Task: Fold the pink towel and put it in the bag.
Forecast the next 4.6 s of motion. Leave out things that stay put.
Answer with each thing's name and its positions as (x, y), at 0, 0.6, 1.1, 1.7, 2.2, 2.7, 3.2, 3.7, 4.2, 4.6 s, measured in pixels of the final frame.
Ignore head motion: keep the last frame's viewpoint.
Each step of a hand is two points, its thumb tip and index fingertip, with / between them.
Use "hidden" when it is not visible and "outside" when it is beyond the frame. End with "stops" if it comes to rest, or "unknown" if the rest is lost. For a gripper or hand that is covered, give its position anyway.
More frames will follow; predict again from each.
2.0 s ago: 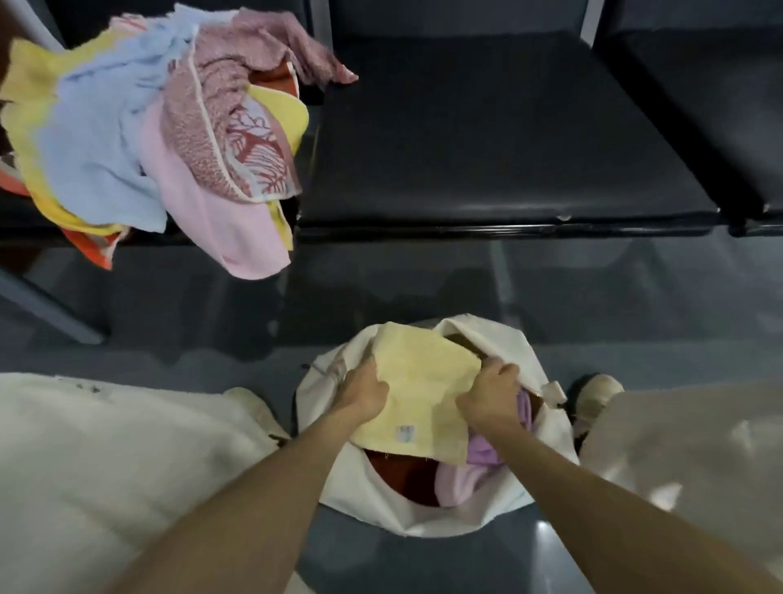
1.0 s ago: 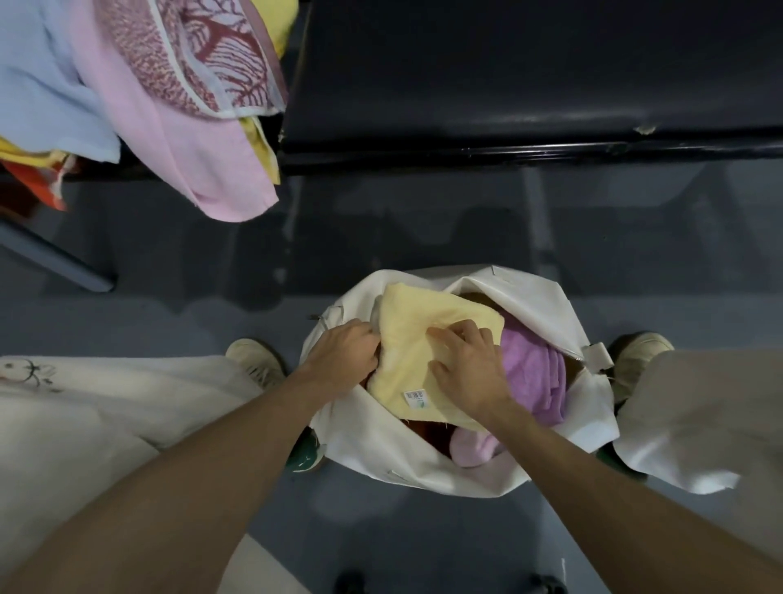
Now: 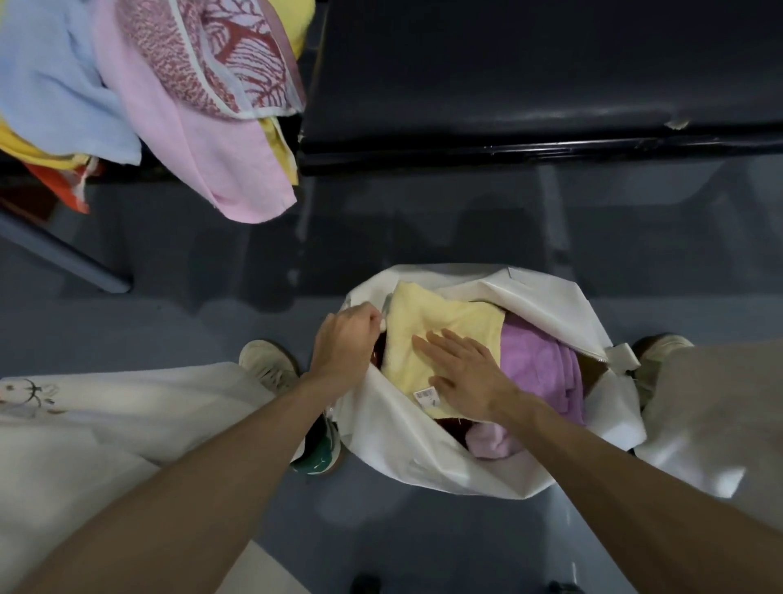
pale yellow towel: (438, 347) (422, 351) (431, 334) stops
pink leaf-patterned towel: (208, 51) (208, 51) (208, 51) outside outside outside outside outside (558, 21) (550, 44)
white zippered bag: (480, 394) (467, 386) (454, 317) stops
left hand: (371, 311)/(374, 322) (381, 305)/(379, 306) (366, 174)/(377, 162) (108, 64)/(134, 81) outside outside (423, 34)/(417, 37) (393, 98)/(404, 91) (345, 89)/(363, 96) (405, 39)/(416, 16)
right hand: (432, 375)/(415, 333) (453, 354)/(434, 341) (451, 177)/(421, 173) (196, 59)/(215, 54) outside outside outside/(710, 32) (499, 38)/(521, 40) outside outside

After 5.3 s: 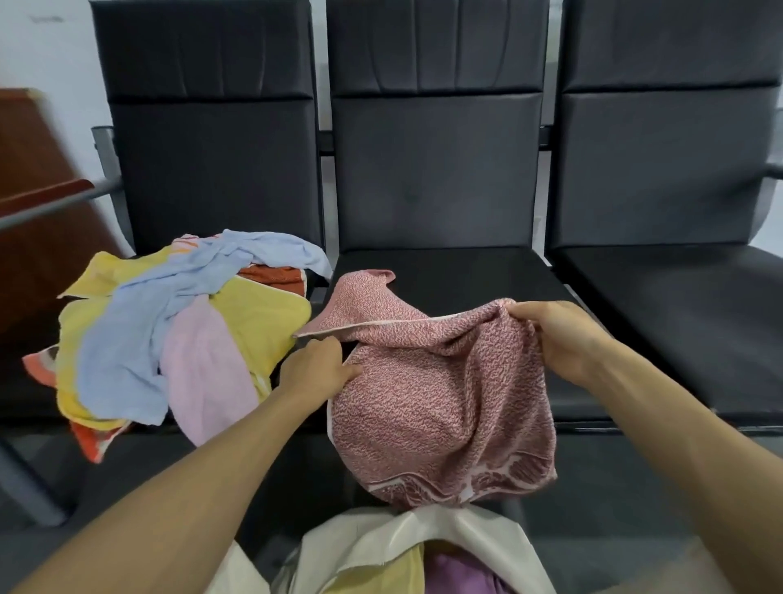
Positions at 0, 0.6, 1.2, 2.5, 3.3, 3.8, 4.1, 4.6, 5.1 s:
pink leaf-patterned towel: (440, 392) (436, 401) (416, 405) (438, 454) (418, 402) (422, 404) (417, 406) (407, 420) (412, 416)
left hand: (361, 363)/(338, 357) (359, 341)/(366, 351) (269, 307)/(280, 296) (333, 318)/(352, 326) (269, 296)/(266, 290) (257, 297)/(265, 295) (259, 297)/(267, 295) (252, 296)/(264, 284) (264, 295)/(264, 294)
right hand: (506, 312)/(496, 319) (519, 279)/(509, 288) (565, 308)/(548, 296) (542, 297)/(531, 319) (580, 285)/(577, 279) (576, 289)/(578, 285) (582, 290)/(578, 285) (560, 316)/(569, 310) (582, 307)/(568, 299)

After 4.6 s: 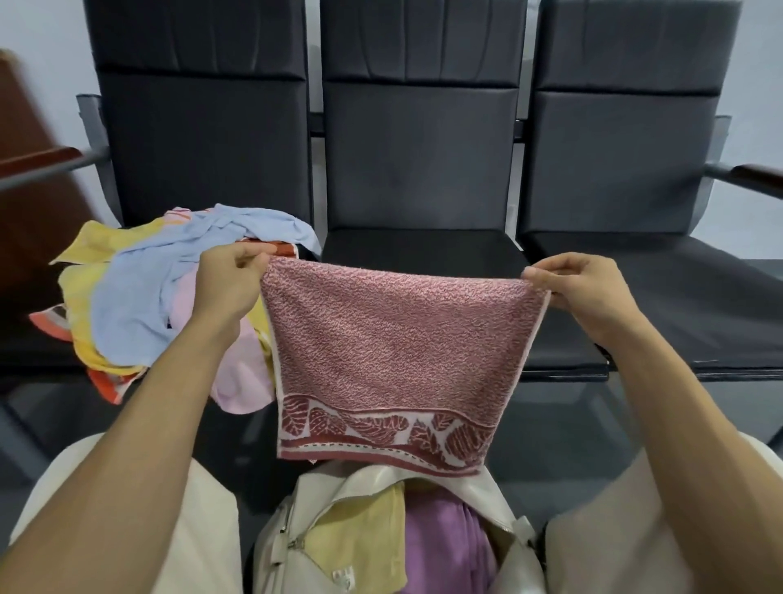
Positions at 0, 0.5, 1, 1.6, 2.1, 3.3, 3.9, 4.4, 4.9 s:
pink leaf-patterned towel: (398, 361) (402, 357) (410, 334) (421, 344) (401, 304) (408, 311) (402, 315) (402, 316) (428, 314)
left hand: (264, 256)/(274, 246) (277, 255)/(275, 254) (293, 236)/(296, 237) (351, 347)/(352, 336) (347, 306)/(359, 283) (327, 318)/(330, 326) (312, 301)/(313, 302) (356, 256)/(359, 256) (458, 295)/(451, 301)
right hand: (522, 277)/(530, 273) (540, 271)/(530, 265) (523, 249)/(506, 249) (477, 347)/(468, 330) (454, 314)/(454, 302) (499, 313)/(504, 326) (463, 305)/(480, 310) (479, 319)/(467, 321) (470, 320)/(457, 327)

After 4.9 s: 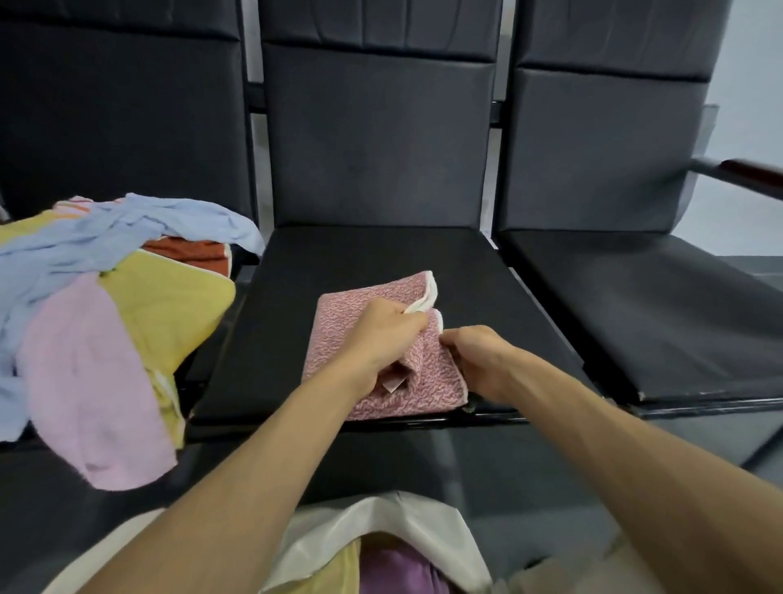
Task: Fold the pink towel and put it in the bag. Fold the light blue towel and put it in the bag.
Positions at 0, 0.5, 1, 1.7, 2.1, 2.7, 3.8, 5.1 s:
pink leaf-patterned towel: (382, 353) (390, 355) (350, 357) (405, 587) outside outside (396, 575) (396, 575)
light blue towel: (61, 257) (61, 257) (61, 257) (61, 257) (61, 257) (61, 257) (61, 257) outside
white zippered bag: (373, 547) (373, 547) (373, 547) (373, 547) (373, 547) outside (355, 554) (355, 554)
left hand: (422, 322)/(412, 334) (360, 323)/(385, 318) (281, 356)/(284, 356) outside/(366, 568) (344, 527)/(349, 513) (407, 514)/(409, 503) (365, 480)/(372, 469) outside
right hand: (440, 347)/(424, 355) (417, 337)/(417, 353) (372, 336)/(355, 320) (447, 589)/(439, 566) (439, 583)/(432, 535) outside/(376, 554) (417, 514)/(395, 509) (119, 391)/(116, 366)

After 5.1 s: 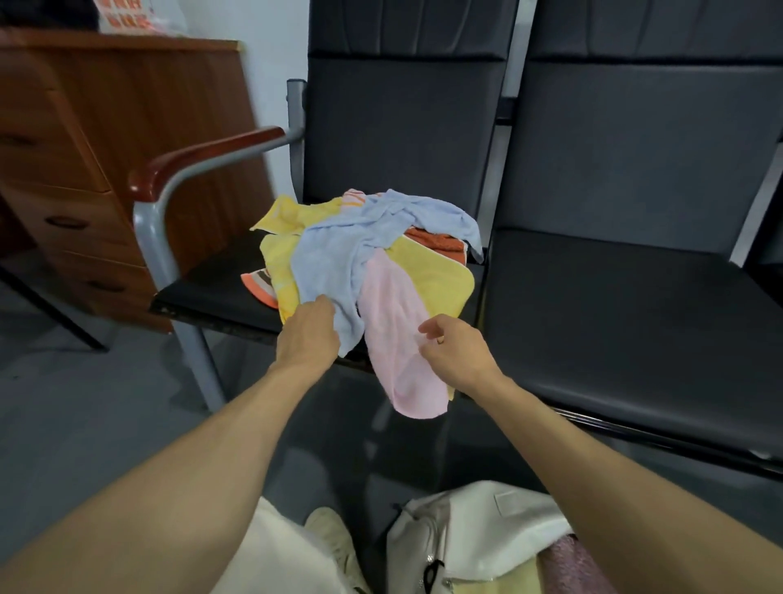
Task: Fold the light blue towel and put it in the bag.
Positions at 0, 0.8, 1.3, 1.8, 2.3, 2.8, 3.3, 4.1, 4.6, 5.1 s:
light blue towel: (343, 251) (413, 272) (599, 307) (617, 372) (683, 435) (567, 391) (637, 409) (680, 518) (743, 477) (720, 507)
left hand: (326, 325)/(329, 309) (453, 332)/(452, 333) (560, 323)/(575, 329) (527, 334)/(520, 316) (561, 397)/(565, 381) (529, 337)/(522, 350) (592, 336)/(594, 342) (617, 381)/(626, 392) (622, 357)/(630, 368) (595, 361)/(611, 378)
right hand: (430, 341)/(421, 322) (453, 298)/(455, 288) (685, 291)/(666, 263) (715, 363)/(702, 361) (780, 444)/(766, 447) (617, 365)/(629, 369) (693, 351)/(720, 357) (665, 466)/(665, 479) outside/(766, 392) (777, 487)/outside

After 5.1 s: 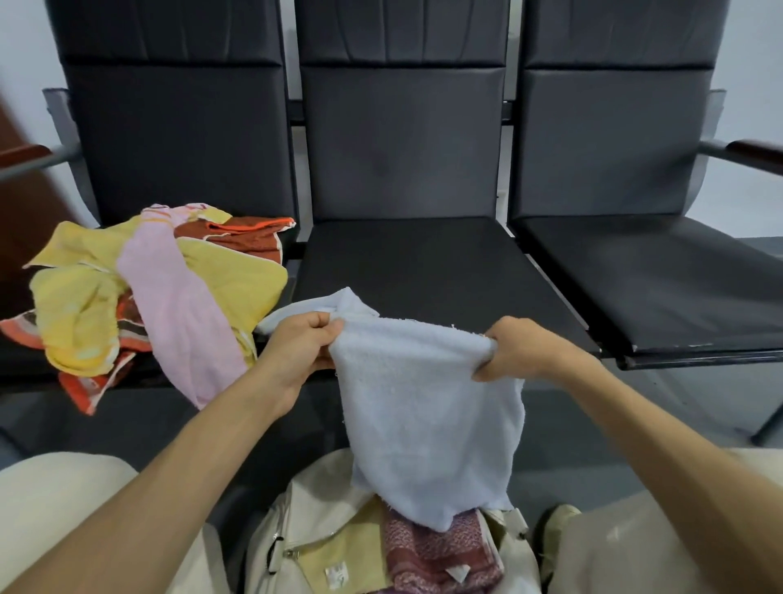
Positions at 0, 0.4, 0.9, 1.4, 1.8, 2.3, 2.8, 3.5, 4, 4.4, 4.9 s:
light blue towel: (422, 404) (408, 398) (406, 395) (408, 401) (408, 394) (396, 376) (385, 387) (400, 372) (422, 414) (391, 352) (383, 360)
left hand: (339, 321)/(353, 331) (314, 318)/(327, 329) (289, 310)/(304, 315) (280, 307)/(296, 309) (280, 305)/(292, 306) (264, 288)/(264, 282) (250, 288)/(249, 264) (292, 297)/(308, 302) (262, 282)/(267, 286) (247, 265)/(244, 266) (246, 261)/(245, 262)
right hand: (476, 377)/(489, 366) (454, 363)/(443, 368) (484, 312)/(504, 318) (493, 369)/(502, 372) (500, 281)/(488, 307) (529, 264)/(532, 259) (498, 323)/(490, 287) (484, 293)/(482, 307) (511, 249)/(497, 255) (524, 255)/(518, 262) (526, 249)/(522, 249)

